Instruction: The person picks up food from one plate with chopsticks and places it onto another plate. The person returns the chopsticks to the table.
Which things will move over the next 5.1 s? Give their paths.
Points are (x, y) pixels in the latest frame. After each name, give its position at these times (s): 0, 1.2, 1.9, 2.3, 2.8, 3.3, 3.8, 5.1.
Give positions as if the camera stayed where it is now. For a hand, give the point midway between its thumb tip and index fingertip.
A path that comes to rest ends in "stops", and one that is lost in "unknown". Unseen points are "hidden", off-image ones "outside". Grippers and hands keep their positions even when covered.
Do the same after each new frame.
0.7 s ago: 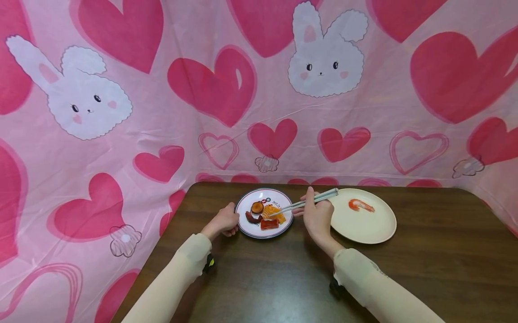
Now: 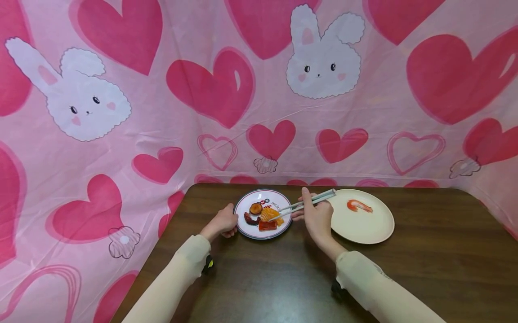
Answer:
pair of pale chopsticks: (300, 205) (318, 201) (331, 203) (336, 204) (340, 205) (348, 205) (357, 207) (398, 204)
right hand: (302, 194) (316, 191) (331, 194) (335, 194) (337, 196) (346, 197) (356, 197) (394, 194)

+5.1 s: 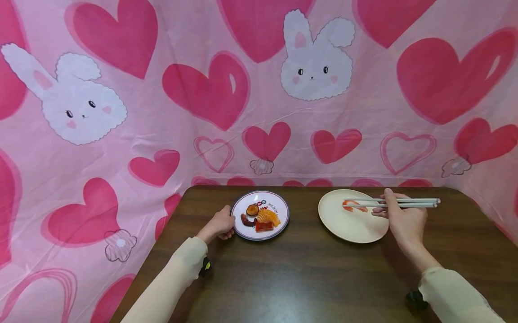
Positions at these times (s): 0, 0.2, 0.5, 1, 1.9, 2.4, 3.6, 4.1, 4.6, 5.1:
right hand: (387, 193) (392, 191) (397, 190) (401, 190) (403, 193) (402, 193) stops

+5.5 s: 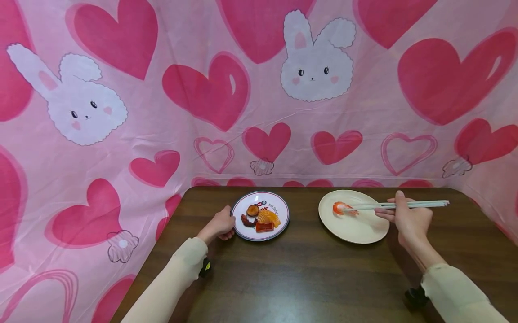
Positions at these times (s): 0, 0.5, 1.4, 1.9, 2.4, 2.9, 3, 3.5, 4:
pair of pale chopsticks: (394, 205) (391, 203) (381, 202) (371, 199) (363, 198) (355, 198) (353, 198) (345, 199) (337, 198)
orange and white shrimp: (344, 208) (340, 207) (330, 206) (322, 204) (315, 204) (308, 205) (307, 205) (301, 206) (294, 206)
right hand: (398, 194) (394, 191) (383, 191) (373, 188) (365, 188) (355, 188) (354, 188) (347, 188) (339, 188)

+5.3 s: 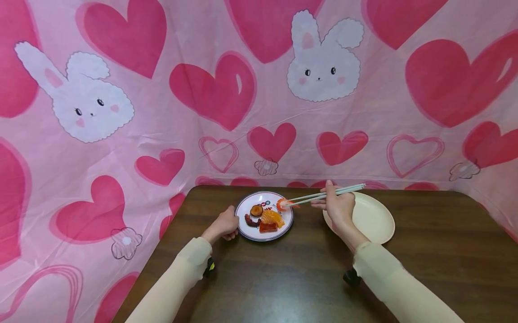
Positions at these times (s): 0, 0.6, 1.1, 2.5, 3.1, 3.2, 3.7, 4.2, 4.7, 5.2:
pair of pale chopsticks: (325, 196) (315, 196) (308, 195) (302, 196) (309, 195) (311, 195) (315, 199) (319, 205) (322, 208) (329, 212)
orange and white shrimp: (286, 205) (281, 205) (275, 204) stops
right hand: (325, 186) (317, 187) (310, 186) (304, 186) (309, 187) (310, 186) (312, 191) (318, 195) (320, 199) (327, 204)

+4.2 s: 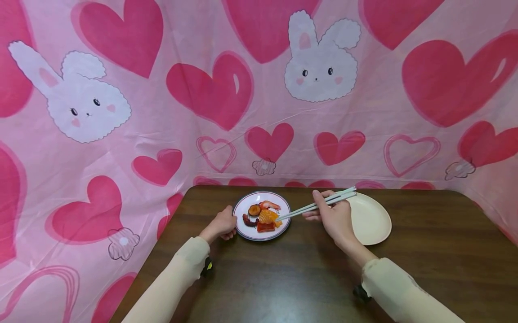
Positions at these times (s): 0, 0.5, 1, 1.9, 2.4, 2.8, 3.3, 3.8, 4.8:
pair of pale chopsticks: (316, 205) (319, 208) (326, 212) (336, 217) (332, 221) (325, 232) (316, 249) (310, 265) (308, 270)
right hand: (315, 195) (318, 199) (324, 204) (331, 210) (322, 217) (312, 235) (304, 254) (305, 272) (307, 273)

